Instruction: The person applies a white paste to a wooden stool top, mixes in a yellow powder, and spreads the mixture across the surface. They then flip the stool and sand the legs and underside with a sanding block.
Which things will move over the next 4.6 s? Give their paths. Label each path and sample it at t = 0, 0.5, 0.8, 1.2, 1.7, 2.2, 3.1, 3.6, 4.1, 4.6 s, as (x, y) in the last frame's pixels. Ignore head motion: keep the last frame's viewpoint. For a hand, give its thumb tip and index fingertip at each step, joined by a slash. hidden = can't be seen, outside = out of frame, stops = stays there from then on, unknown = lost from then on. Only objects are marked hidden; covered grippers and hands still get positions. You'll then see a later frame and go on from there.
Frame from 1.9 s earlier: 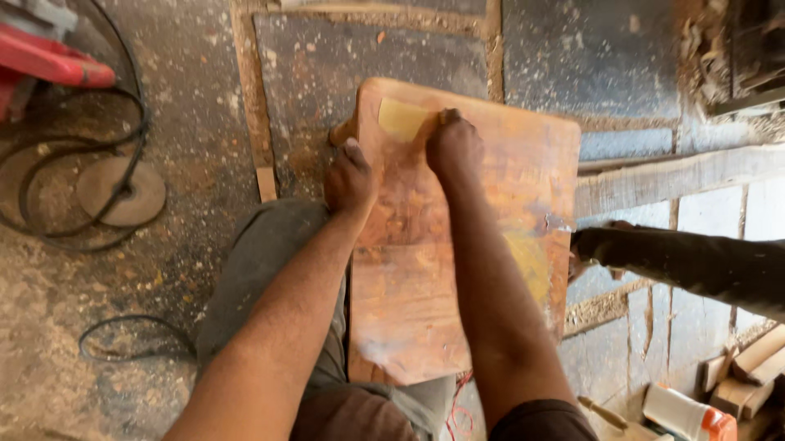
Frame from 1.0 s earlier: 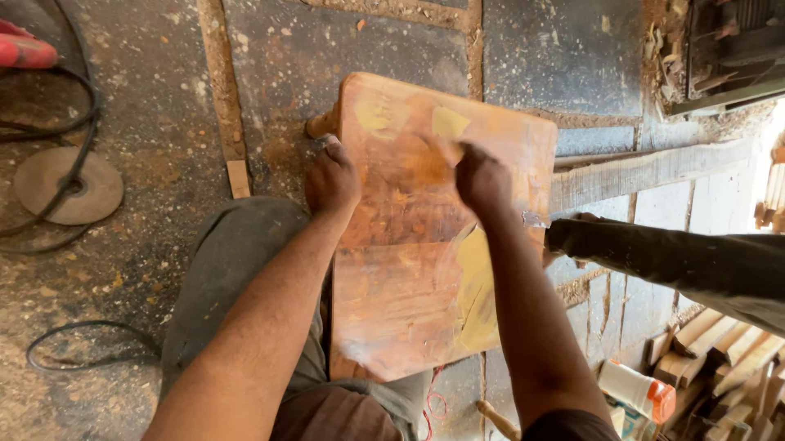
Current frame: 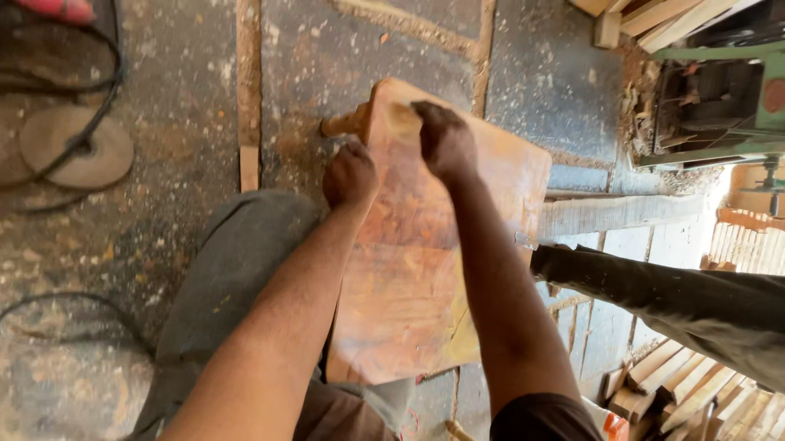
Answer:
wooden stool with stained top: (435, 230) (446, 230) (443, 228) (444, 225) (444, 224) (446, 227) (454, 213) (443, 214) stops
small putty scraper with yellow filler: (415, 110) (441, 121) (386, 132) (431, 113) (436, 137) (405, 101) (382, 188) (383, 117) (437, 121) (393, 195)
left hand: (357, 137)/(359, 155) (360, 138)/(361, 158) (361, 138)/(364, 160) (360, 137)/(363, 156) (360, 138)/(363, 156) (362, 141)/(366, 158) (358, 181)/(352, 187) (363, 177)/(360, 186) (366, 172)/(364, 185) (368, 172)/(366, 186)
right hand: (431, 120)/(420, 101) (444, 112)/(451, 116) (407, 133)/(399, 112) (444, 125)/(439, 109) (444, 145)/(436, 133) (418, 120)/(413, 102) (396, 194)/(383, 172) (410, 134)/(392, 125) (453, 138)/(444, 122) (411, 211)/(398, 196)

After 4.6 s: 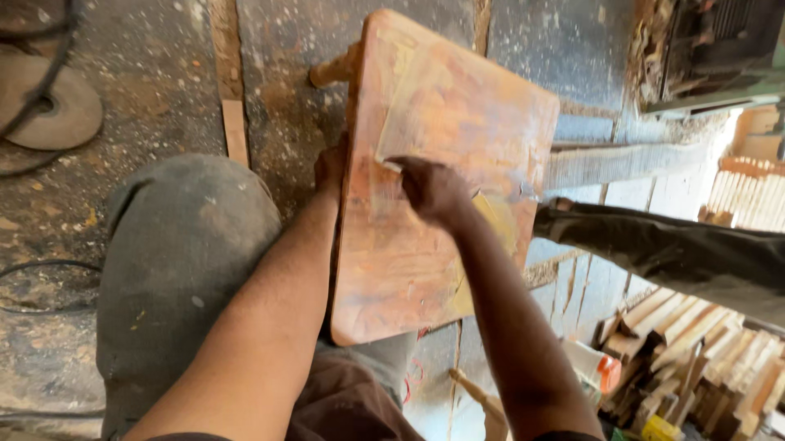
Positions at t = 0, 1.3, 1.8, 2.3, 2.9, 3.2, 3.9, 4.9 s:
wooden stool with stained top: (442, 179) (440, 194) (443, 188) (441, 189) (441, 195) (440, 194) (437, 191) (440, 165)
small putty scraper with yellow filler: (391, 165) (407, 59) (468, 91) (445, 47) (460, 87) (428, 70) (385, 42) (398, 240)
left hand: (362, 142)/(360, 157) (354, 134)/(357, 157) (357, 135)/(358, 158) (358, 137)/(358, 158) (357, 139)/(359, 161) (359, 139)/(361, 161) (355, 139)/(359, 163) (352, 111)/(364, 141)
right hand: (411, 180)/(397, 166) (422, 95)/(419, 59) (463, 77)/(465, 85) (448, 57)/(440, 33) (455, 92)/(459, 96) (433, 88)/(425, 73) (398, 59)/(385, 37) (417, 255)/(406, 238)

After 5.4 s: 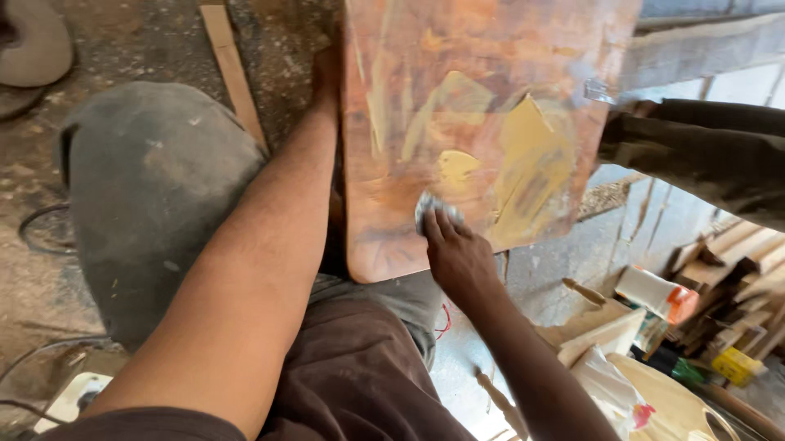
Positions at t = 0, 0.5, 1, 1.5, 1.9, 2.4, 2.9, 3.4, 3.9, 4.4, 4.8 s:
wooden stool with stained top: (476, 98) (464, 89) (449, 95) (468, 96) (463, 89) (461, 91) (451, 106) (431, 111) (408, 100) stops
small putty scraper with yellow filler: (432, 212) (441, 129) (435, 73) (397, 87) (341, 35) (422, 251) (485, 235) (428, 277) (496, 194) (551, 202) (537, 246)
left hand: (346, 17)/(365, 56) (337, 17)/(355, 53) (342, 16)/(359, 51) (348, 19)/(363, 53) (349, 24)/(361, 56) (352, 23)/(363, 53) (337, 31)/(347, 56) (315, 34)/(326, 54) (258, 25)/(248, 20) (271, 30)/(279, 21) (283, 24)/(283, 17)
right hand: (429, 236)/(424, 209) (435, 153)/(439, 151) (460, 89)/(447, 70) (419, 120)/(398, 92) (371, 43)/(337, 35) (429, 258)/(413, 246) (481, 248)/(475, 230) (447, 283)/(434, 267) (508, 209)/(502, 192) (564, 218)/(555, 206) (543, 256)/(532, 248)

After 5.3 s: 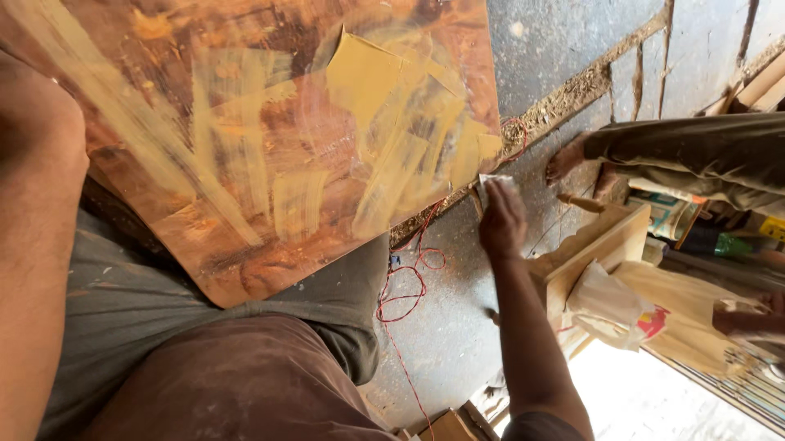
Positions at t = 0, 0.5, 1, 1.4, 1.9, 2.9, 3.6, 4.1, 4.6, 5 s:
wooden stool with stained top: (258, 71) (254, 62) (245, 73) (246, 78) (272, 67) (278, 77) (263, 45) (234, 23) (253, 31) (237, 35)
small putty scraper with yellow filler: (494, 183) (457, 191) (425, 191) (424, 201) (429, 192) (465, 195) (417, 23) (289, 112) (392, 69) (435, 34)
left hand: outside/(8, 18) outside/(11, 16) outside/(12, 22) outside/(14, 20) (10, 44)/(28, 33) (4, 52)/(3, 29) (8, 42)/(10, 31) outside (2, 25)/(12, 17) outside
right hand: (491, 182)/(483, 170) (481, 197)/(463, 184) (440, 195)/(422, 187) (438, 212)/(437, 194) (440, 221)/(432, 197) (465, 200)/(463, 189) (403, 34)/(412, 48) (321, 127)/(309, 108) (404, 90)/(398, 65) (431, 28)/(439, 41)

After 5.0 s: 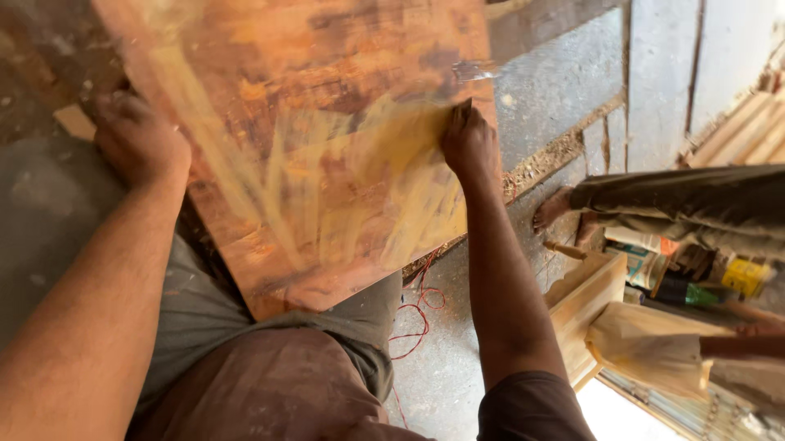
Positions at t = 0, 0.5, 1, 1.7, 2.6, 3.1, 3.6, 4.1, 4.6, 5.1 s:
wooden stool with stained top: (307, 104) (319, 100) (321, 103) (317, 95) (323, 96) (314, 89) (331, 84) (342, 89) (342, 89) (313, 99)
small putty scraper with yellow filler: (462, 110) (461, 147) (402, 146) (413, 57) (396, 87) (398, 78) (413, 76) (332, 50) (314, 80) (367, 106)
left hand: (119, 88)/(122, 80) (129, 88)/(134, 81) (131, 89)/(129, 84) (113, 89)/(120, 83) (121, 80)/(121, 74) (113, 81)/(118, 64) (115, 78)/(124, 67) (116, 67)/(112, 55) (104, 62)/(105, 52) (103, 49)/(114, 50)
right hand: (460, 107)/(464, 115) (449, 155)/(446, 143) (397, 143)/(399, 134) (408, 75)/(394, 52) (408, 100)/(391, 79) (423, 84)/(407, 73) (426, 83)/(415, 67) (350, 78)/(330, 61) (332, 86)/(304, 57) (379, 135)/(375, 113)

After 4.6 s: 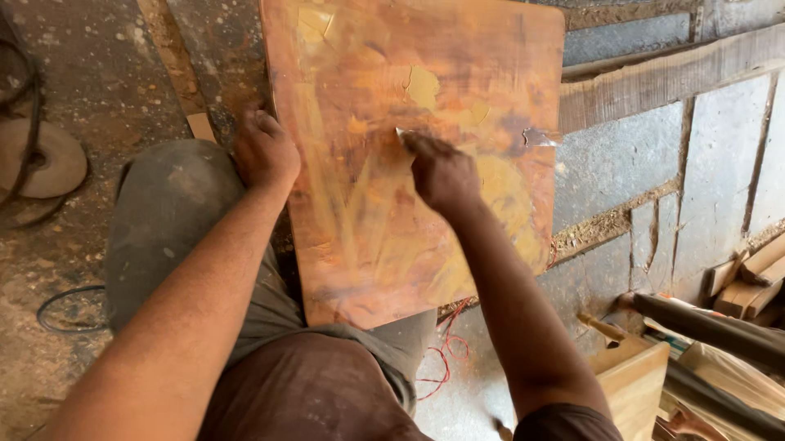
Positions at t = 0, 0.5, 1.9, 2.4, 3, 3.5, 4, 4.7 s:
wooden stool with stained top: (415, 145) (387, 150) (381, 141) stops
small putty scraper with yellow filler: (404, 136) (444, 161) (604, 217) (587, 98) (598, 98) (554, 135) (563, 239) (553, 270)
metal blade with white paste: (542, 137) (542, 137) (528, 85) (512, 93) (524, 89) (524, 84) (507, 81) (523, 72)
left hand: (256, 108)/(255, 101) (257, 100)/(260, 100) (580, 82)/(579, 72) (549, 76)/(539, 56) (558, 73)/(548, 49) (565, 68)/(558, 40) (564, 80)/(558, 49) (558, 78)/(572, 54)
right hand: (417, 142)/(399, 119) (450, 185)/(449, 167) (616, 238)/(610, 223) (597, 113)/(581, 89) (611, 115)/(593, 99) (570, 148)/(544, 138) (569, 247)/(565, 235) (557, 280)/(552, 265)

